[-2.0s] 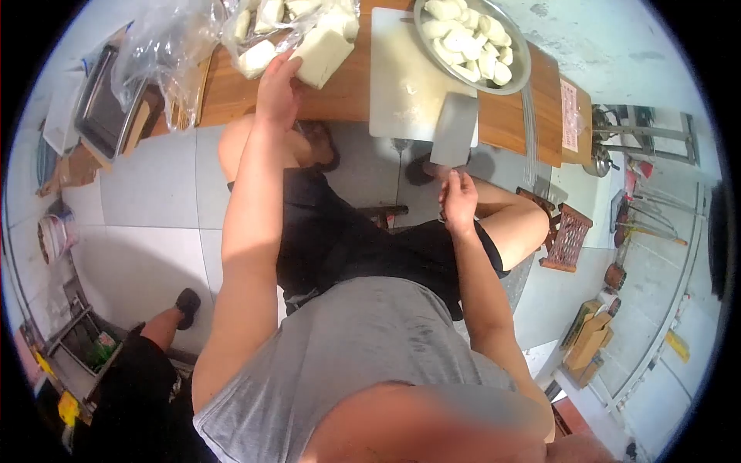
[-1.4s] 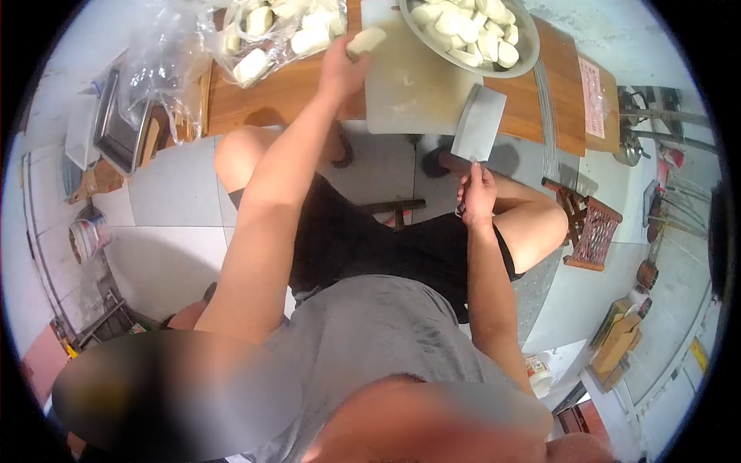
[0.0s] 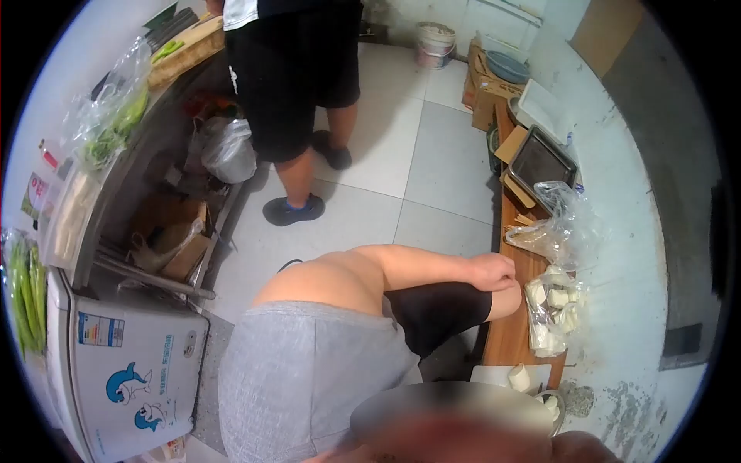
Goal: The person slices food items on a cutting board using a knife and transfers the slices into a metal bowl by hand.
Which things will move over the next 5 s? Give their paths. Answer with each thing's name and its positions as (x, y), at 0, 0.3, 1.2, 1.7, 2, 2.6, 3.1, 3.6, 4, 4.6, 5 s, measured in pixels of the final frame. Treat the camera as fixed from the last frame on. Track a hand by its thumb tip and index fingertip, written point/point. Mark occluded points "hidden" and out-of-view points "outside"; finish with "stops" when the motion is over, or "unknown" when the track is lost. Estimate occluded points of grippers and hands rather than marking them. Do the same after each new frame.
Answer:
left hand: (511, 285)/(507, 283) (514, 288)/(511, 286) (552, 353)/(550, 356) (535, 289)/(529, 288) (517, 272)/(510, 271) (517, 278)/(510, 277) (524, 297)/(520, 293) (528, 302)/(521, 300) (450, 397)/(445, 391) (441, 406)/(437, 401) (524, 333)/(524, 330)
right hand: (467, 430)/(473, 433) (470, 443)/(476, 444) (426, 425)/(427, 430) (407, 416)/(408, 420) (415, 416)/(419, 421) (413, 407)/(418, 409) (414, 404)/(421, 404) (421, 405)/(429, 402) (497, 368)/(504, 358) (477, 381)/(485, 370) outside

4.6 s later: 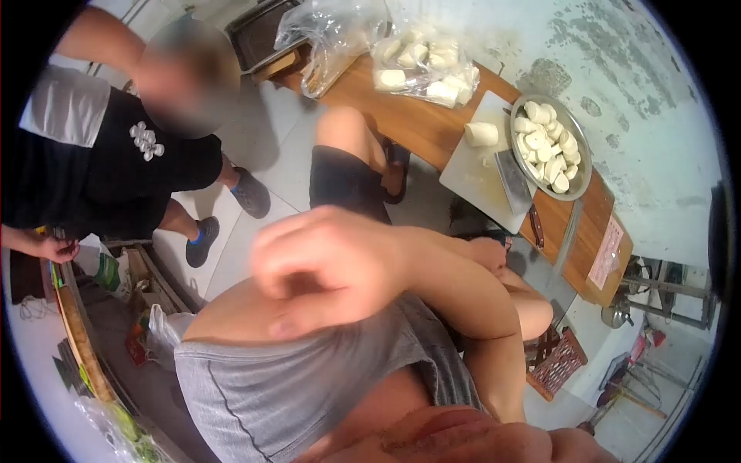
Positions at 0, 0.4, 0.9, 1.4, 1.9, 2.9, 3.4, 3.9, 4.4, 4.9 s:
left hand: (459, 245)/(453, 245) (409, 122)/(408, 120) (359, 81)/(354, 87) (334, 186)/(348, 197) (353, 119)/(331, 111) (359, 118)/(335, 107) (356, 118)/(331, 107) (343, 118)/(326, 111) (117, 159)/(121, 161) (218, 23)/(212, 20)
right hand: (287, 331)/(305, 292) (541, 277)/(548, 277) (557, 280)/(562, 286) (551, 283)/(557, 288) (559, 259)/(556, 264) (562, 272)/(555, 272) (545, 270)/(541, 270) (510, 250)/(508, 249) (509, 250)/(508, 247) (558, 273)/(559, 269)

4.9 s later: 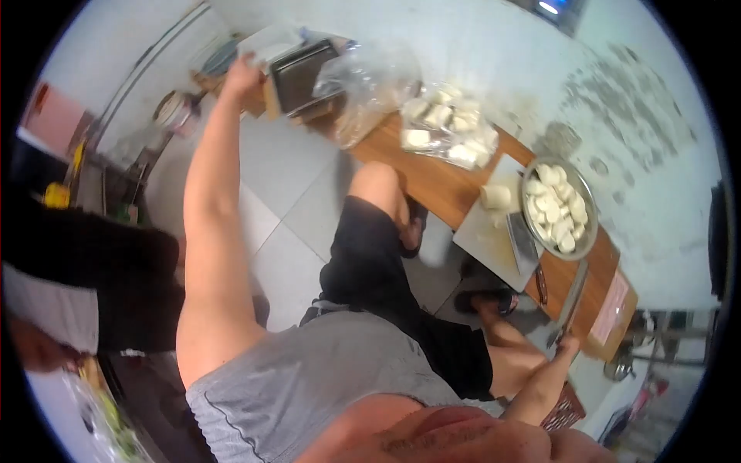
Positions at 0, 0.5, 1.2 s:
left hand: (266, 65)/(260, 60) (403, 169)/(394, 165) (415, 169)/(403, 168)
right hand: (560, 330)/(561, 326) (559, 334)/(561, 331) (601, 220)/(613, 219)

